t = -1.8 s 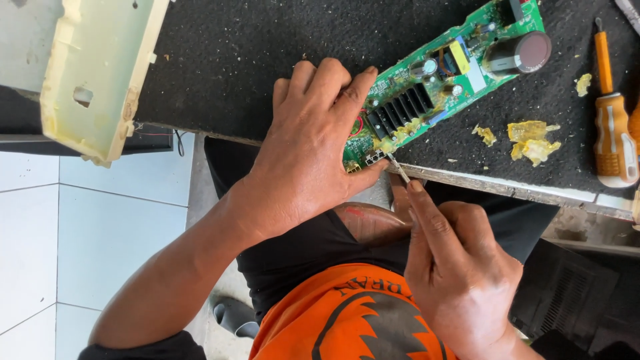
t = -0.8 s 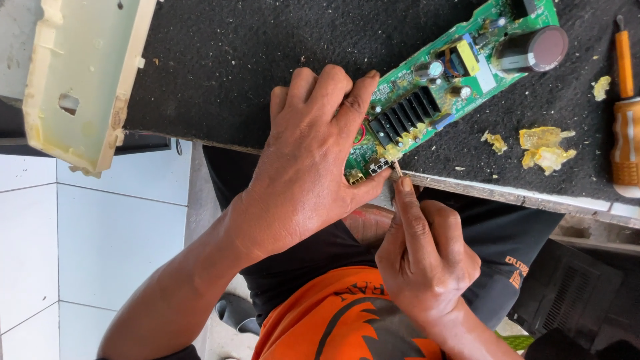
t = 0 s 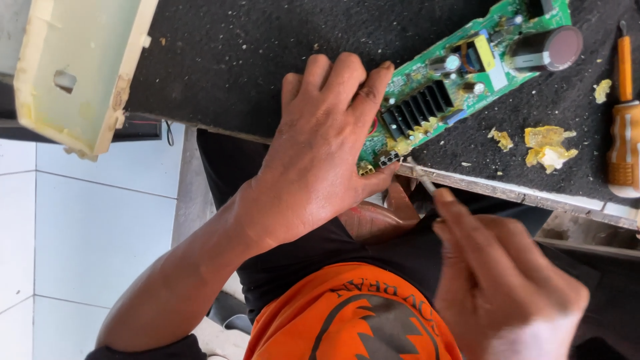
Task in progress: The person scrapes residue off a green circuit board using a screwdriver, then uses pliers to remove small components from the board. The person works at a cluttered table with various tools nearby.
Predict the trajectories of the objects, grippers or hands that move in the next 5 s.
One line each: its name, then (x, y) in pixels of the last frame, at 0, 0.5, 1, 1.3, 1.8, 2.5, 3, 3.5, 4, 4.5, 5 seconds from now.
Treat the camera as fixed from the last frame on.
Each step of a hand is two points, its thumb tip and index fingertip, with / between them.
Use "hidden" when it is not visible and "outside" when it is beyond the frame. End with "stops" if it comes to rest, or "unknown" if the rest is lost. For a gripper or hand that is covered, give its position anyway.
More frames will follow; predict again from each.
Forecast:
clear-handled tester screwdriver: (428, 185) (433, 165) (422, 166) (424, 162) (432, 153) (433, 166) (417, 165) (439, 171) (432, 163) (427, 162) (415, 150)
left hand: (397, 170)/(386, 68) (402, 161)/(383, 59) (414, 158)/(380, 59) (411, 157)/(375, 59) (406, 155)/(375, 61) (411, 153)/(387, 59) (404, 162)/(377, 60) (408, 158)/(382, 60) (410, 155)/(382, 60) (410, 156)/(381, 60) (406, 158)/(383, 60)
right hand: (448, 207)/(441, 187) (447, 197)/(448, 171) (441, 182)/(435, 168) (440, 191)/(438, 167) (453, 156)/(442, 141) (442, 186)/(439, 170) (438, 184)/(425, 171) (456, 199)/(450, 186) (447, 191)/(442, 172) (443, 186)/(437, 170) (440, 162)/(425, 158)

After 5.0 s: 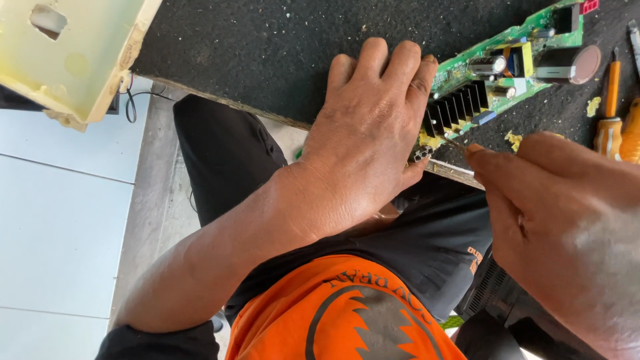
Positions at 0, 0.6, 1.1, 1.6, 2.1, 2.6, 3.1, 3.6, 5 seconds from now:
green circuit board: (460, 103) (464, 103) (469, 106) (465, 107) (457, 106) (456, 107) (460, 110) (463, 108) (479, 112)
clear-handled tester screwdriver: (460, 146) (456, 159) (524, 200) (532, 161) (531, 147) (523, 139) (487, 137) (473, 138) (619, 92)
left hand: (431, 153)/(432, 52) (427, 156)/(434, 53) (425, 155)/(447, 56) (420, 170)/(441, 59) (410, 126)/(425, 66) (415, 109)/(424, 73) (419, 133)/(433, 63) (422, 136)/(426, 88) (430, 164)/(458, 74)
right hand: (487, 159)/(470, 155) (480, 187)/(465, 171) (507, 210)/(523, 174) (520, 173)/(499, 139) (534, 155)/(507, 132) (504, 136)/(479, 132) (524, 164)/(487, 136) (527, 168)/(470, 136) outside

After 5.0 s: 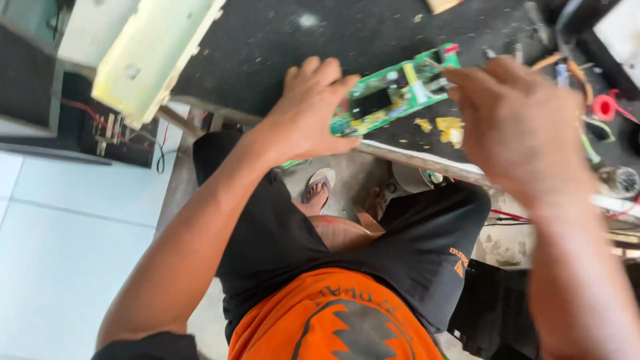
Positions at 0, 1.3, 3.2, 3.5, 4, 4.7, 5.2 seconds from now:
green circuit board: (375, 102) (355, 101) (368, 98) (368, 103) (369, 103) stops
clear-handled tester screwdriver: (441, 70) (454, 72) stops
brown-handled pliers: hidden (615, 85) hidden hidden (382, 176) (382, 153) (382, 146)
left hand: (356, 144)/(354, 82) (338, 137)/(346, 75) (349, 143)/(349, 68) (346, 143)/(349, 74) (347, 142)/(350, 72) (346, 146)/(356, 74) (343, 148)/(356, 75)
right hand: (462, 97)/(447, 70) (431, 151)/(425, 132) unknown

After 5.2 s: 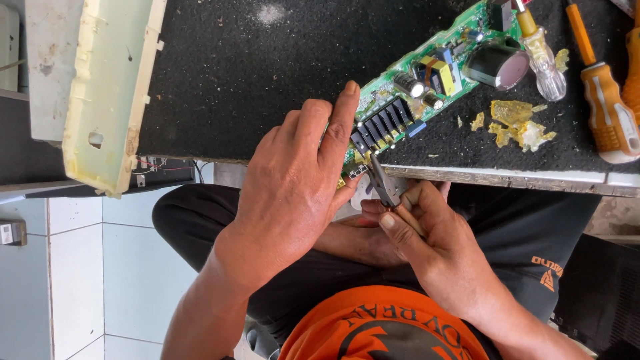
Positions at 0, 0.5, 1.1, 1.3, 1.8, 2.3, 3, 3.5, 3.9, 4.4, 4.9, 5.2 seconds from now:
brown-handled pliers: (394, 204) (391, 199) (406, 222) (442, 238) (443, 234) (401, 220) (397, 203) (398, 200) (394, 201) (410, 211) (408, 211) (397, 203)
small yellow glue chunk: hidden (366, 155) (375, 175) (406, 184) (446, 162) stops
left hand: (356, 177)/(351, 88) (357, 175)/(348, 84) (362, 170)/(374, 97) (364, 169)/(371, 102) (363, 172)/(368, 97) (366, 171)/(370, 98) (363, 174)/(369, 99) (362, 171)/(370, 100) (360, 172)/(368, 101) stops
right hand: (385, 218)/(387, 219) (378, 210)/(389, 221) (394, 231)/(407, 242) (422, 243)/(422, 250) (442, 249)/(407, 244) (397, 235)/(395, 231) (400, 218)/(420, 220) (395, 219)/(410, 212) (394, 214)/(396, 226) (389, 215)/(389, 229) (406, 218)/(399, 210) (396, 216)/(411, 227)

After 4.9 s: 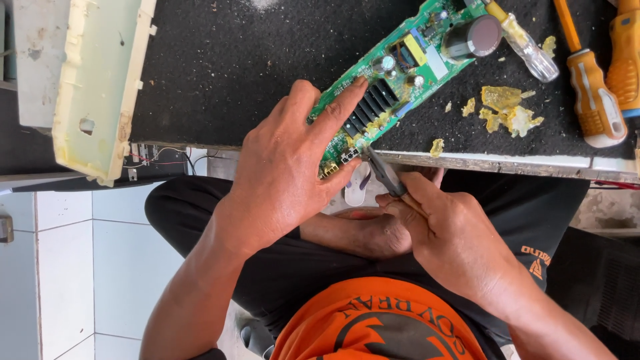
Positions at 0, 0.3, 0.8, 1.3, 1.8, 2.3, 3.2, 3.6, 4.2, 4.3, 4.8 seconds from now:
brown-handled pliers: (399, 191) (394, 185) (393, 178) (394, 180) (396, 174) (401, 190) (396, 180) (388, 178) (430, 182) (429, 190) (421, 179)
right hand: (398, 203)/(390, 196) (387, 202)/(402, 212) (395, 192)/(407, 210) (384, 190)/(370, 198) (400, 191)/(422, 194) (400, 206)/(420, 215) (399, 199)/(420, 198) (388, 193)/(406, 188) (416, 196)/(424, 192) (420, 205)/(437, 212) (420, 191)/(441, 196)

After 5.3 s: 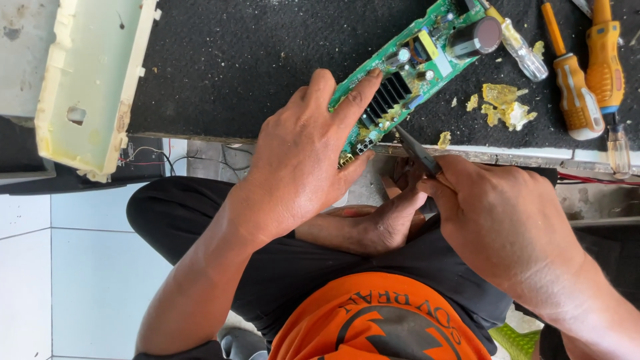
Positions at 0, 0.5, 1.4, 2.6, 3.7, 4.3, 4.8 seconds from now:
green circuit board: (388, 96) (388, 96) (390, 95) (386, 94) (384, 90) (357, 75) (355, 69)
brown-handled pliers: (432, 168) (430, 163) (414, 163) (473, 163) (522, 154) (524, 158) (518, 156)
left hand: (369, 153)/(375, 71) (367, 154)/(374, 73) (370, 149)/(376, 73) (368, 148)/(374, 75) (360, 154)/(373, 67) (334, 138)/(351, 48) (342, 146)/(343, 49)
right hand: (433, 181)/(454, 186) (431, 176)/(459, 184) (413, 179)/(435, 195) (471, 175)/(434, 170) (513, 166)/(531, 85) (514, 166)/(519, 93) (506, 171)/(511, 95)

